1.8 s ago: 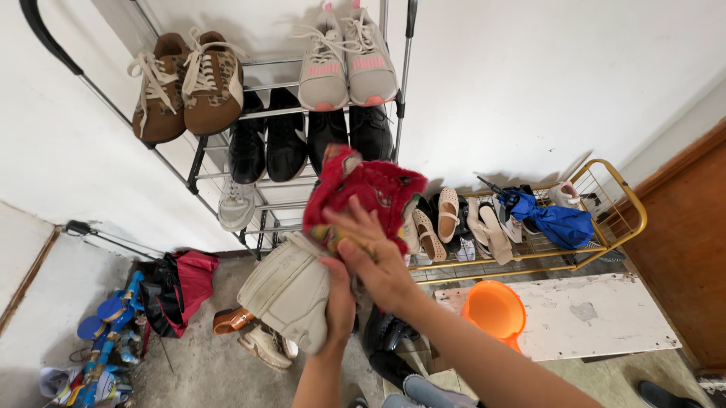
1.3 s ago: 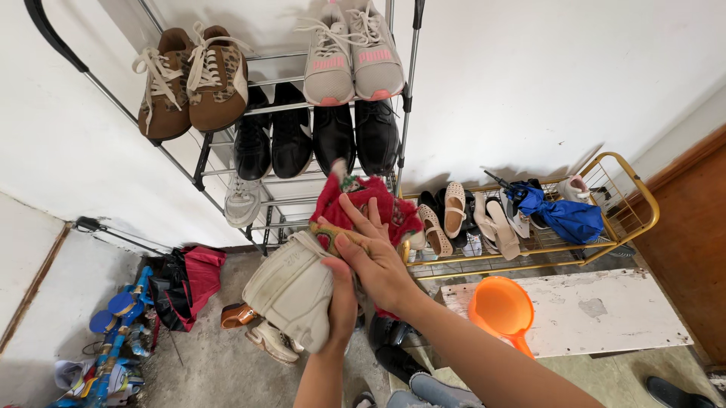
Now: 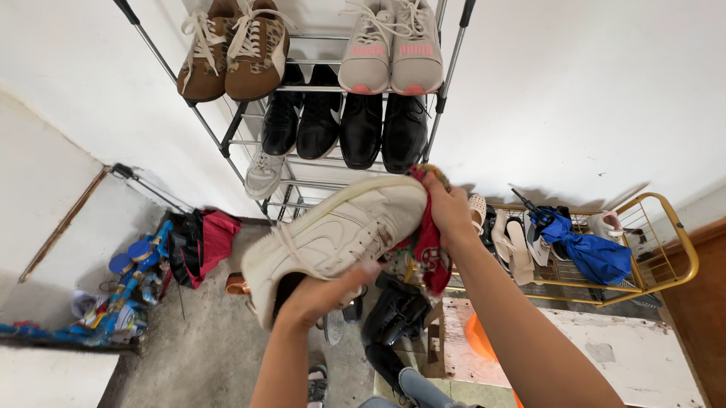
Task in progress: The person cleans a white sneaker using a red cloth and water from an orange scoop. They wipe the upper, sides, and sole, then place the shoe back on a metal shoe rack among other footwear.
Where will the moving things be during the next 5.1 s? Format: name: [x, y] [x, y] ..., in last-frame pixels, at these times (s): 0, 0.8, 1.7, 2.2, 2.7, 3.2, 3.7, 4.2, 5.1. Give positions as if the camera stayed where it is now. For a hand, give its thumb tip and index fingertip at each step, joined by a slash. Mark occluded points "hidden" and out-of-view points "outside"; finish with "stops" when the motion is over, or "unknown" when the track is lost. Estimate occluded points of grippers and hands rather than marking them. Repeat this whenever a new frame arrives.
white sneaker: [332, 240] [264, 211] [282, 205] [283, 212] [308, 207] [338, 214] [328, 195] [302, 213] [290, 204]
red patterned cloth: [427, 236] [333, 174] [306, 234] [352, 287] [347, 230] [371, 235] [324, 250] [322, 195] [316, 234]
left hand: [366, 268]/[364, 243] [210, 196]/[282, 185] [251, 212]/[298, 206] [225, 198]/[280, 189] [258, 200]/[322, 201] [335, 219]/[353, 226] [308, 204]/[323, 195] [287, 193]/[299, 185] [273, 198]/[286, 189]
right hand: [432, 172]/[419, 179] [307, 156]/[320, 124] [304, 183]/[337, 162] [345, 258]/[363, 241] [337, 154]/[376, 126] [383, 164]/[393, 171] [309, 272]/[319, 230] [307, 250]/[317, 201] [308, 263]/[312, 230]

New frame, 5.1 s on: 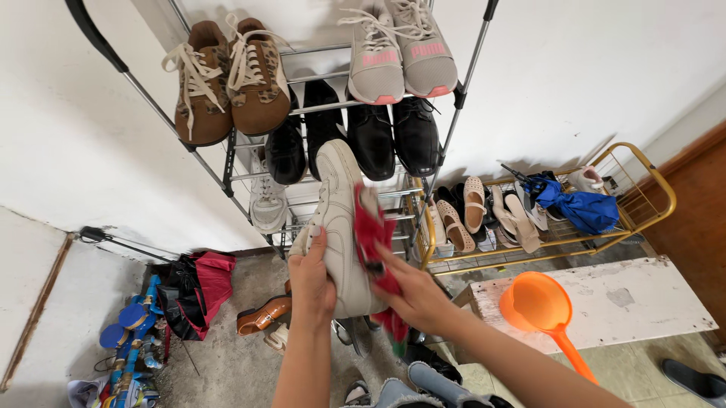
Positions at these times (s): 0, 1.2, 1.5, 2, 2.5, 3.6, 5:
white sneaker: [340, 230] [347, 217] [368, 231] [331, 222] [371, 258] [340, 251] [334, 253]
red patterned cloth: [377, 255] [380, 225] [394, 237] [370, 262] [381, 187] [365, 236] [386, 256]
left hand: [324, 228]/[330, 215] [331, 218]/[337, 206] [355, 233]/[358, 216] [314, 228]/[316, 216] [353, 248]/[358, 234] [342, 229]/[361, 226] [350, 242]/[354, 238]
right hand: [376, 288]/[371, 252] [374, 229]/[377, 201] [389, 233]/[388, 204] [370, 278]/[368, 253] [374, 161]/[378, 140] [373, 262]/[367, 230] [337, 200]/[342, 202]

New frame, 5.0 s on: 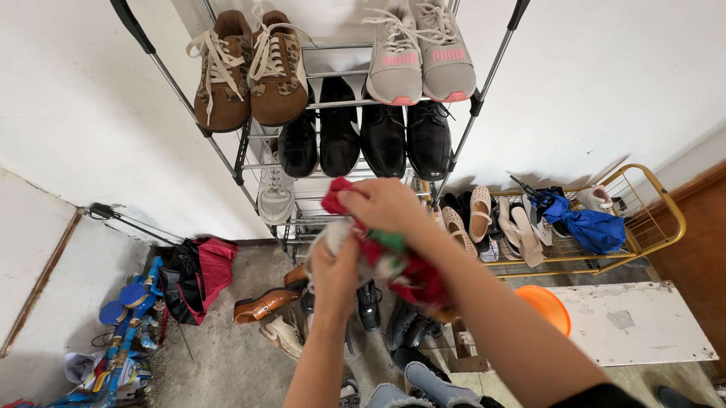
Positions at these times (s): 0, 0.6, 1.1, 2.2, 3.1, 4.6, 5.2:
white sneaker: [337, 244] [349, 321] [291, 282] [301, 230] [309, 245] [372, 289] [355, 274]
red patterned cloth: [388, 249] [355, 264] [351, 227] [374, 265] [360, 250] [381, 234] [370, 210]
left hand: [353, 233]/[358, 230] [296, 232]/[346, 219] [280, 228]/[339, 215] [213, 214]/[262, 197] [254, 229]/[264, 222] [353, 219]/[364, 219] [333, 199]/[347, 202]
right hand: [343, 191]/[348, 194] [350, 271]/[339, 241] [330, 273]/[321, 240] [386, 283]/[366, 270] [384, 286]/[366, 270] [362, 194]/[367, 185] [351, 191]/[353, 178]

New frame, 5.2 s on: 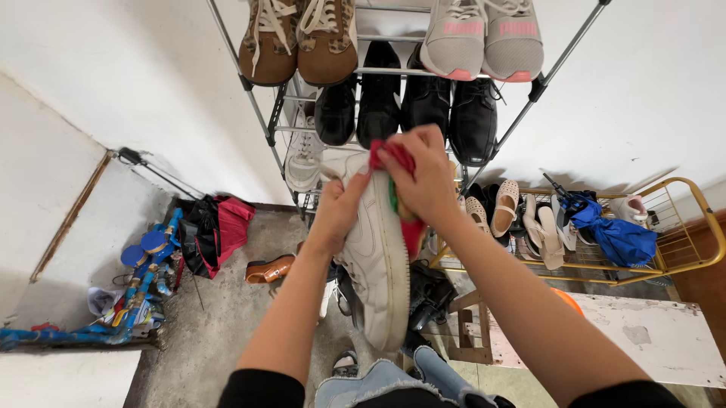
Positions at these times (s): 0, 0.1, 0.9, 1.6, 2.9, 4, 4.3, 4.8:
white sneaker: [372, 249] [374, 246] [346, 197] [369, 204] [331, 221] [461, 292] [474, 315] [481, 325]
red patterned cloth: [397, 187] [395, 181] [360, 183] [437, 239] [421, 195] [579, 311] [577, 306] [536, 326]
orange water scoop: [567, 303] [567, 303] [567, 303] [567, 303] [567, 303] [567, 303] [567, 303] [556, 325]
left hand: [361, 171]/[374, 176] [362, 170]/[375, 176] [328, 151]/[337, 169] [318, 188]/[330, 193] [297, 206]/[344, 197] [434, 301]/[437, 296] [451, 327]/[451, 323] [463, 341]/[466, 341]
right hand: [381, 164]/[386, 151] [379, 151]/[386, 138] [362, 186]/[360, 158] [427, 203]/[430, 194] [408, 208]/[412, 201] [601, 288]/[593, 293] [618, 284]/[605, 292] [576, 325]/[585, 307]

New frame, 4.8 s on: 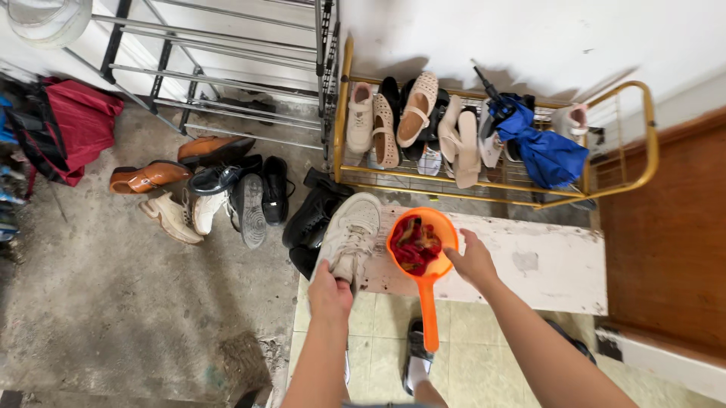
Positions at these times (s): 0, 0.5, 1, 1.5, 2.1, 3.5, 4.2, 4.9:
white sneaker: [346, 241] [359, 244] [369, 244] [367, 248] [374, 253] stops
red patterned cloth: [414, 244] [414, 244] [428, 238] [435, 238] [426, 235] [452, 241] [446, 237] [448, 242]
orange water scoop: [422, 245] [429, 243] [442, 237] stops
left hand: [322, 258]/[330, 258] [341, 261]/[346, 257] [385, 257]/[354, 257] [359, 251]/[334, 246] [399, 267]/[375, 247] [447, 251]/[431, 231] [438, 224]/[440, 234] [438, 220]/[441, 228]
right hand: [444, 245]/[461, 226] [457, 243]/[459, 227] [426, 265]/[418, 246] [462, 244]/[465, 236] [435, 259]/[420, 251] [461, 213]/[447, 222] [462, 214]/[451, 234] [462, 214]/[452, 228]

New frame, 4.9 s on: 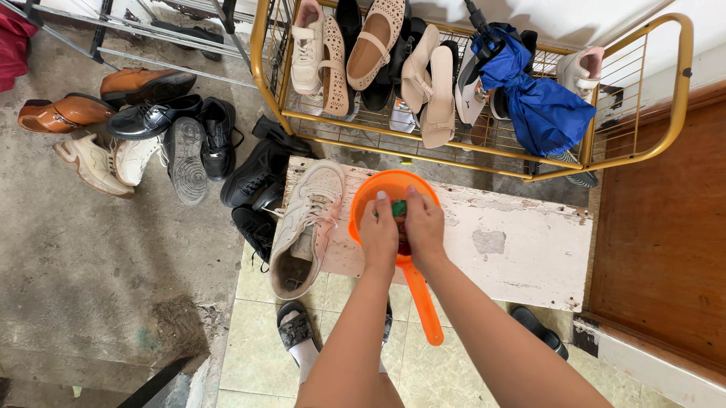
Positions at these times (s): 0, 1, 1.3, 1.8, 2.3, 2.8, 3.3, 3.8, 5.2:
red patterned cloth: [399, 222] [402, 218] [405, 215] [404, 225] [432, 246] [456, 198] [435, 213] [334, 202] [466, 245]
left hand: [383, 193]/[392, 204] [402, 196]/[401, 210] [388, 185]/[399, 203] [388, 190]/[395, 199] [420, 205]/[472, 224] [449, 165]/[459, 157] [403, 211]/[406, 149] [267, 180]/[292, 105] [361, 190]/[403, 190]
right hand: [415, 187]/[403, 205] [437, 183]/[413, 207] [423, 182]/[410, 201] [421, 187]/[412, 206] [398, 301]/[448, 313] [480, 209]/[491, 173] [464, 182]/[471, 157] [560, 124]/[532, 118] [550, 171]/[492, 165]

